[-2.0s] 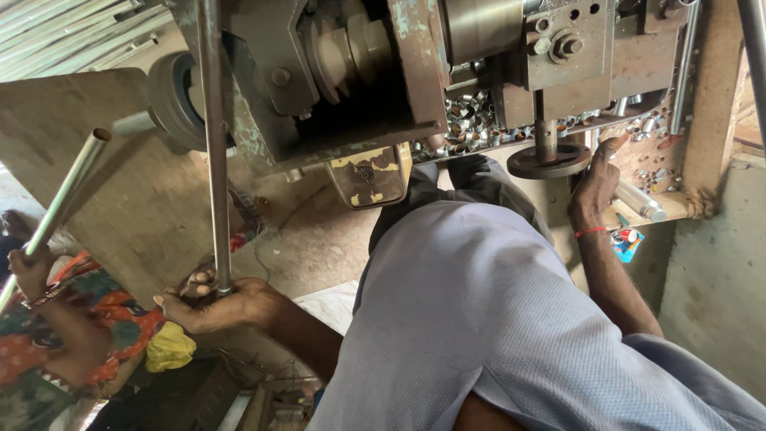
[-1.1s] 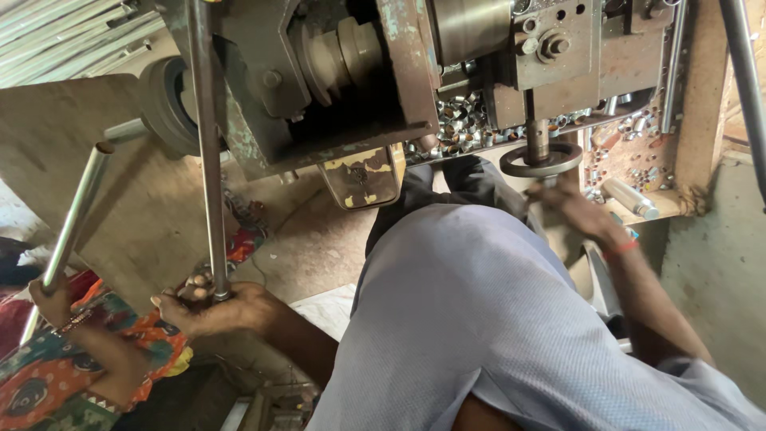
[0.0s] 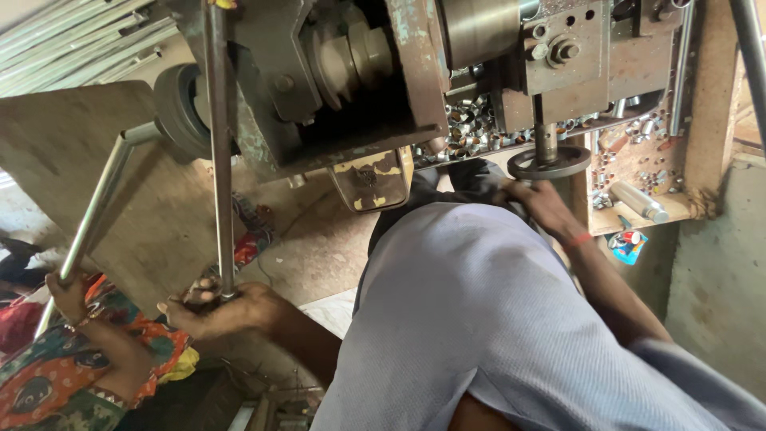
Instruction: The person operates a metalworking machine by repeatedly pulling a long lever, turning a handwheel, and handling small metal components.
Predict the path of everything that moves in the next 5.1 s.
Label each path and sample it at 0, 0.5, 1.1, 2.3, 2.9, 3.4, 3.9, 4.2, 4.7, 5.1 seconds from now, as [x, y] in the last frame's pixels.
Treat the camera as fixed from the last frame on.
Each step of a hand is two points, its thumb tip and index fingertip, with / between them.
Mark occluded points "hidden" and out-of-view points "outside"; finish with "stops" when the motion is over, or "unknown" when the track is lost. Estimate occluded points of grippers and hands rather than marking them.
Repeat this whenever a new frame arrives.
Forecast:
long steel lever: [221, 151] [221, 152] [220, 153] [236, 162] [222, 160] [222, 161] [223, 161] [224, 162] [231, 162] [222, 160]
left hand: [173, 313]/[181, 301] [177, 316]/[176, 300] [170, 313]/[181, 299] [216, 305]/[196, 304] [170, 312]/[185, 300] [172, 315]/[183, 300] [173, 316]/[180, 298] [178, 316]/[180, 297] [204, 300]/[182, 314] [171, 313]/[188, 304]
right hand: [514, 184]/[507, 178] [552, 157]/[534, 168] [626, 133]/[577, 174] [532, 165]/[527, 157] [524, 171]/[524, 166] [625, 125]/[568, 152] [546, 158]/[538, 163] [553, 166]/[539, 164] [521, 164]/[523, 160] [546, 161]/[539, 157]

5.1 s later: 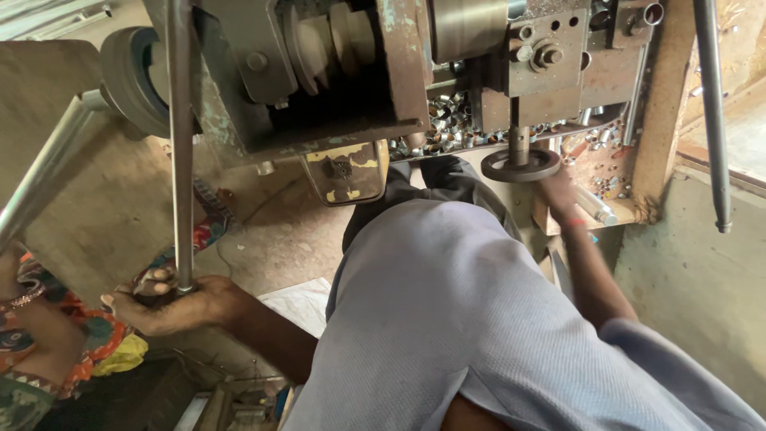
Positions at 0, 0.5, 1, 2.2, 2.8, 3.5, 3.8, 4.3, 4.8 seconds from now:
left hand: [116, 304]/[137, 295] [136, 308]/[121, 295] [122, 309]/[129, 286] [113, 301]/[133, 290] [150, 310]/[124, 289] [123, 307]/[129, 283] [114, 304]/[133, 290] [159, 285]/[122, 299] [119, 305]/[129, 287]
right hand: [516, 163]/[509, 158] [591, 136]/[536, 147] [587, 134]/[540, 156] [508, 175]/[499, 173] [590, 140]/[538, 149] [494, 160]/[494, 169] [522, 167]/[513, 170] [493, 173]/[478, 168] [499, 167]/[493, 176]

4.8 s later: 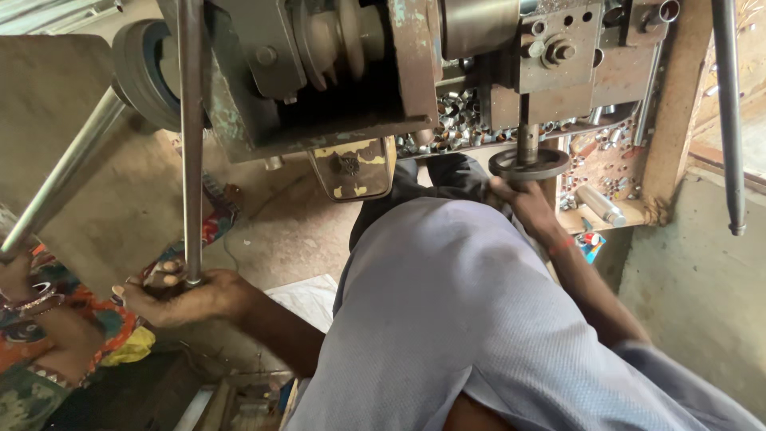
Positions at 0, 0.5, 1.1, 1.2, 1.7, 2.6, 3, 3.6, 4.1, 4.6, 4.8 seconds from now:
long steel lever: [191, 135] [192, 135] [191, 135] [191, 134] [208, 140] [188, 134] [190, 133] [187, 133] [192, 137] [205, 140] [196, 136]
left hand: [128, 297]/[138, 279] [125, 294]/[142, 280] [129, 297]/[138, 278] [131, 299]/[136, 279] [194, 267]/[159, 293] [148, 303]/[132, 284] [134, 294]/[134, 285] [148, 296]/[119, 292] [131, 301]/[148, 283] [188, 267]/[156, 294] [167, 280]/[136, 294]
right hand: [507, 166]/[501, 174] [597, 132]/[545, 153] [490, 162]/[490, 164] [504, 160]/[496, 161] [507, 159]/[493, 153] [528, 165]/[519, 157] [580, 149]/[541, 161] [606, 131]/[554, 164] [498, 168]/[494, 171] [506, 166]/[490, 153] [498, 175]/[485, 165]

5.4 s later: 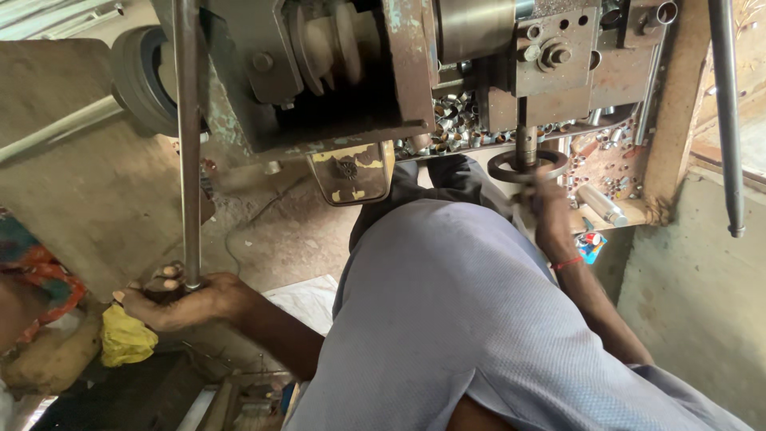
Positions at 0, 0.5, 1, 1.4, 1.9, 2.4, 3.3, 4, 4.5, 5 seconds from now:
left hand: [133, 304]/[130, 286] [137, 307]/[120, 288] [180, 280]/[130, 298] [171, 284]/[137, 300] [169, 297]/[131, 294] [168, 285]/[127, 298] [143, 296]/[127, 287] [155, 305]/[142, 290] [158, 291]/[128, 295] [146, 303]/[124, 290]
right hand: [535, 158]/[509, 170] [603, 132]/[545, 155] [501, 164]/[497, 168] [498, 175]/[487, 173] [525, 170]/[509, 169] [595, 145]/[543, 163] [523, 165]/[515, 170] [499, 181]/[491, 182] [543, 156]/[517, 170] [602, 133]/[552, 162]

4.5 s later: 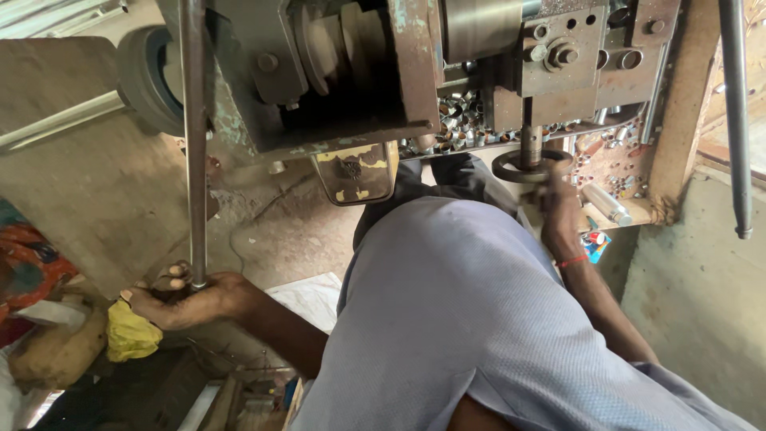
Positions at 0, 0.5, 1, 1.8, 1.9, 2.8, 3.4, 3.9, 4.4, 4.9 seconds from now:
left hand: [163, 289]/[134, 292] [151, 300]/[130, 288] [162, 300]/[127, 299] [173, 292]/[133, 298] [188, 278]/[141, 296] [139, 305]/[129, 281] [144, 303]/[136, 281] [184, 281]/[154, 294] [162, 292]/[132, 291] [156, 304]/[133, 285]
right hand: [548, 155]/[521, 170] [608, 133]/[557, 162] [524, 166]/[520, 165] [525, 170]/[507, 173] [530, 163]/[516, 161] [608, 131]/[553, 154] [531, 163]/[524, 162] [505, 162]/[491, 153] [511, 171]/[506, 168] [603, 135]/[546, 151]

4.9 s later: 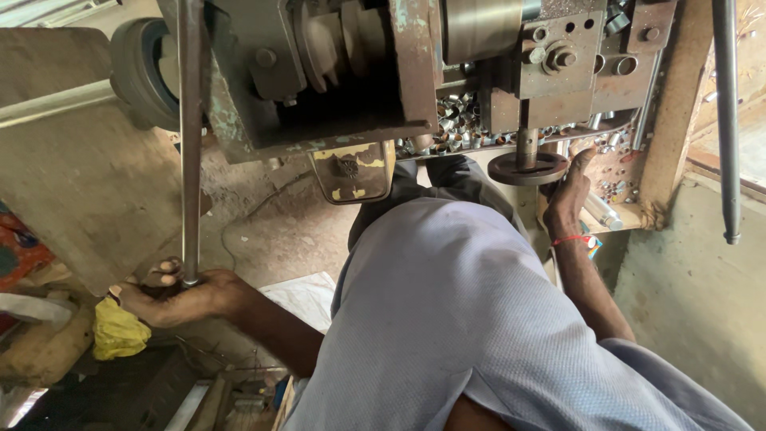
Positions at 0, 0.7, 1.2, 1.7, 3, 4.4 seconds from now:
left hand: [146, 301]/[122, 281] [175, 270]/[132, 289] [182, 276]/[147, 291] [127, 299]/[146, 280] [125, 293]/[124, 271] [130, 298]/[119, 272]
right hand: [597, 140]/[541, 154] [511, 164]/[508, 167] [501, 160]/[492, 155] [521, 172]/[512, 165] [533, 168]/[521, 175] [604, 140]/[546, 152]

